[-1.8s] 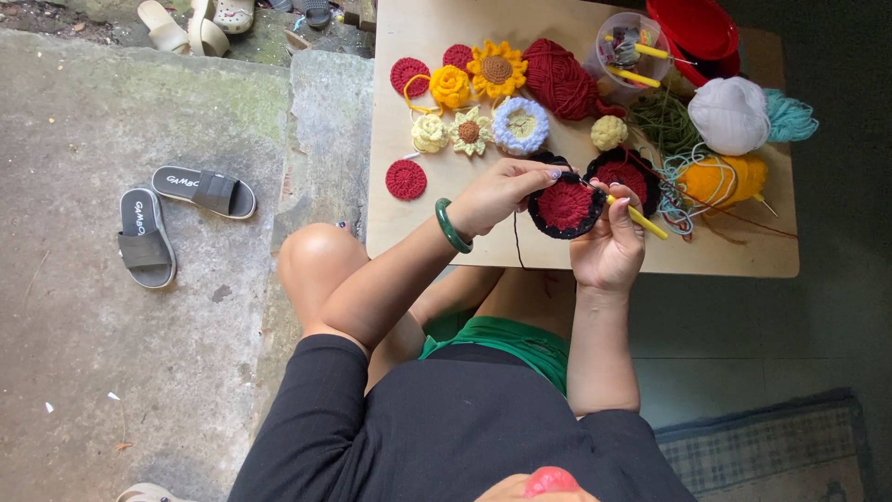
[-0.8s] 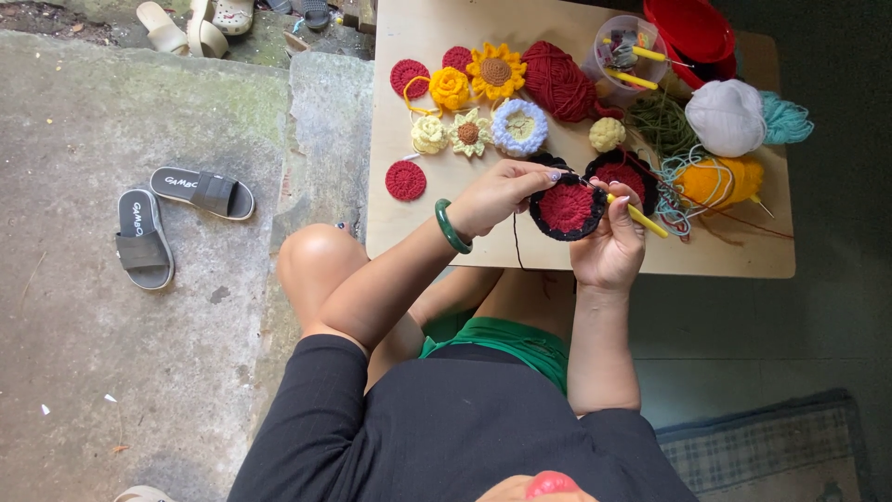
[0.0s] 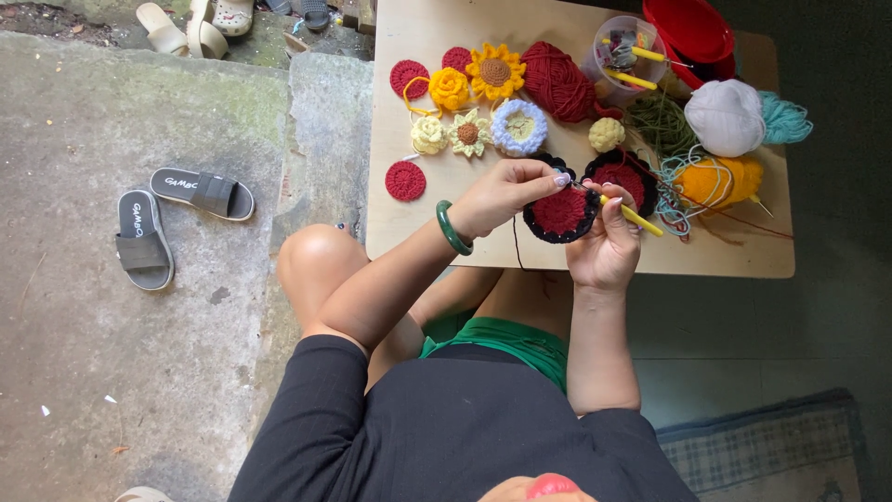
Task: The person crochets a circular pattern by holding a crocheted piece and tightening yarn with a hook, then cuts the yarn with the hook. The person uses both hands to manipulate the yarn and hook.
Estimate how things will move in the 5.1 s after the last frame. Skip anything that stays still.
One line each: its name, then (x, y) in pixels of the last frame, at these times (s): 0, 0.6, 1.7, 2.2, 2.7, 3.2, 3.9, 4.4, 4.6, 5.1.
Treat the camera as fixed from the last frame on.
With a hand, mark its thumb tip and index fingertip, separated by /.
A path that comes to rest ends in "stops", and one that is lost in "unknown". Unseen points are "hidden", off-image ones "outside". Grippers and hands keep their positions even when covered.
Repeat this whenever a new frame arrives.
yellow-handled crochet hook: (627, 212) (624, 229) (650, 175) (649, 145) (659, 133) (686, 100) (692, 48) (653, 67) (652, 67) (684, 72)
red crocheted circle with black border: (560, 211) (547, 209) (549, 238) (547, 231) (541, 231) (538, 231) (525, 223) (517, 233) (514, 235) (521, 195)
black yarn strand: (516, 241) (561, 171) (589, 166) (589, 192) (588, 151) (599, 135) (592, 125) (591, 128) (587, 138) (577, 131)
left hand: (561, 182)/(567, 189) (574, 208)/(573, 174) (572, 238)/(592, 164) (564, 231)/(587, 174) (560, 234)/(577, 200) (548, 234)/(565, 218) (535, 226)/(545, 216) (526, 237)/(537, 227) (524, 240)/(535, 230) (528, 187)/(531, 173)
right hand: (621, 201)/(611, 191) (607, 218)/(603, 206) (613, 175)/(602, 178) (618, 141)/(615, 144) (620, 125)/(619, 129) (652, 79)/(654, 90) (703, 19)/(701, 19) (672, 20)/(677, 26) (662, 20)/(682, 23) (652, 101)/(667, 50)

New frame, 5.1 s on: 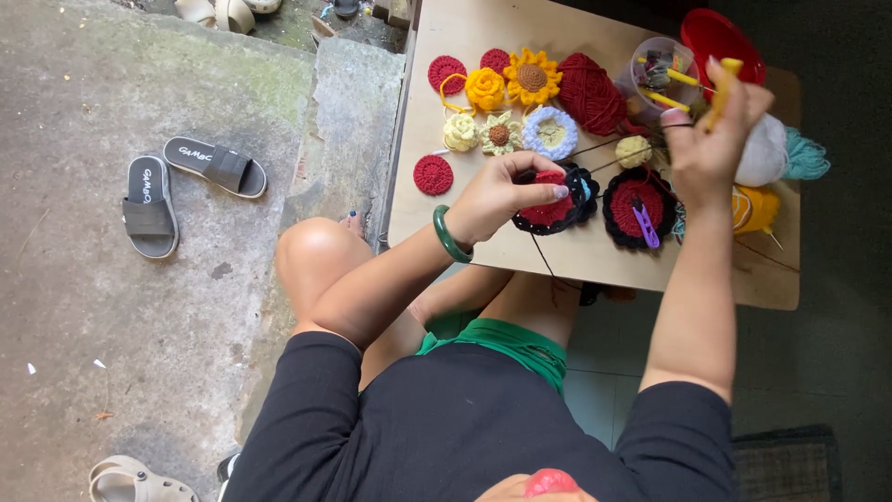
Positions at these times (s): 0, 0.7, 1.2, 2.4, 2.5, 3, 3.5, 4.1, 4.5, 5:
yellow-handled crochet hook: (721, 95) (706, 269) (780, 291) (654, 271) (653, 271) (619, 266) (641, 226) (633, 219) (630, 216) (638, 223)
red crocheted circle with black border: (549, 201) (536, 209) (524, 187) (545, 232) (545, 232) (550, 228) (567, 227) (567, 234) (572, 243) (569, 226)
black yarn strand: (606, 144) (632, 262) (539, 248) (526, 268) (527, 267) (527, 265) (530, 256) (529, 245) (526, 254) (585, 187)
left hand: (557, 194)/(561, 180) (553, 190)/(567, 176) (538, 165)/(549, 150) (571, 224)/(579, 207) (571, 224)/(579, 207) (577, 227)/(585, 192) (572, 212)/(563, 200) (537, 182)/(538, 167) (556, 221)/(559, 210) (578, 229)/(595, 183)
right hand: (685, 121)/(707, 72) (670, 288)/(674, 280) (778, 293)/(754, 279) (632, 253)/(620, 238) (632, 252)/(620, 237) (594, 243)/(600, 233) (633, 222)/(633, 215) (625, 216)/(622, 207) (622, 213)/(618, 206) (630, 220)/(628, 212)

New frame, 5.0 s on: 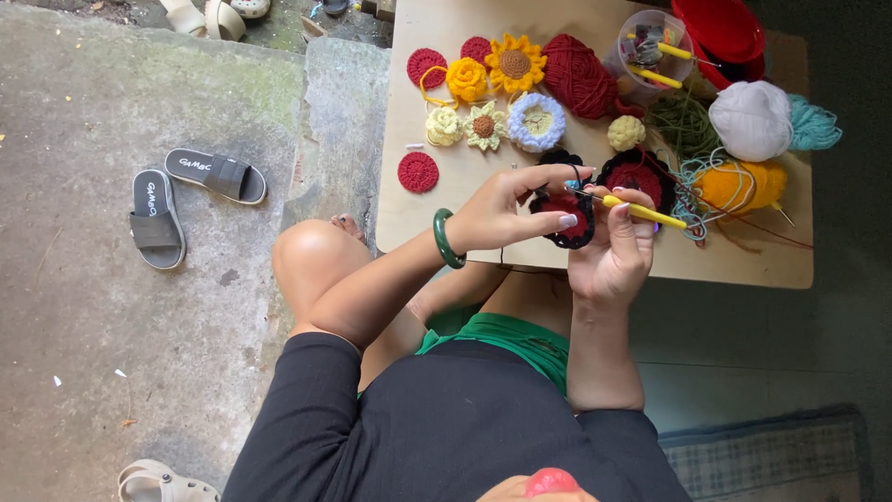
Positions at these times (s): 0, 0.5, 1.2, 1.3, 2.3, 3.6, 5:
yellow-handled crochet hook: (636, 209) (628, 234) (634, 221) (638, 223) (655, 223) (627, 257) (643, 256)
left hand: (570, 220)/(586, 171) (574, 220)/(580, 176) (565, 209)/(573, 173) (567, 215)/(575, 172) (558, 203)/(567, 172) (564, 221)/(573, 177) (572, 237)/(582, 194)
right hand: (627, 206)/(625, 198) (612, 216)/(618, 205) (620, 207)/(622, 195) (626, 210)/(627, 199) (638, 220)/(631, 209) (598, 237)/(595, 231) (617, 246)/(616, 235)

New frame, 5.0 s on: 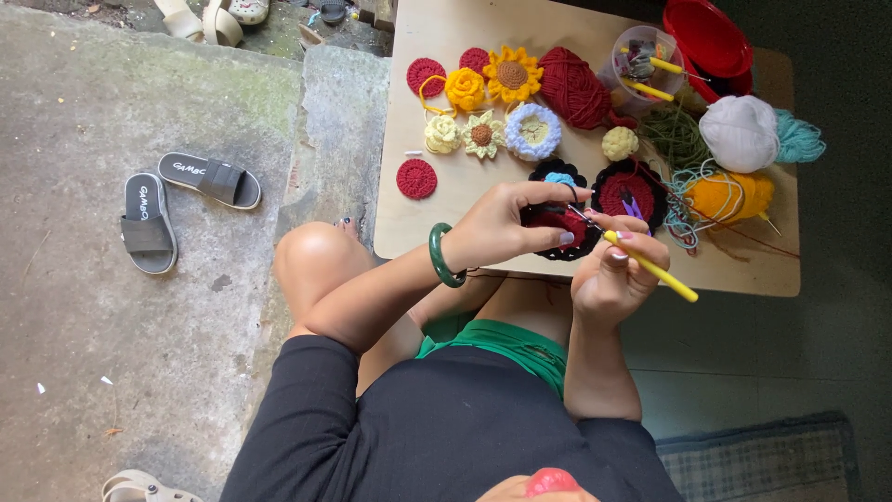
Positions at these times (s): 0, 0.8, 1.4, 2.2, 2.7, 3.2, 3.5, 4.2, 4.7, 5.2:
yellow-handled crochet hook: (643, 261) (644, 274) (656, 257) (636, 264) (652, 258) (671, 250) (651, 277) (673, 263) (607, 291) (659, 278)
red crocheted circle with black border: (563, 229) (555, 241) (546, 249) (566, 254) (565, 253) (553, 248) (558, 235) (563, 244) (562, 251) (561, 244)
right hand: (618, 251)/(617, 240) (622, 271)/(624, 257) (647, 260)/(637, 250) (618, 256)/(613, 244) (644, 258)/(635, 238) (655, 251)/(645, 238) (615, 260)/(601, 243) (655, 265)/(645, 250) (589, 266)/(587, 263) (638, 278)/(637, 265)

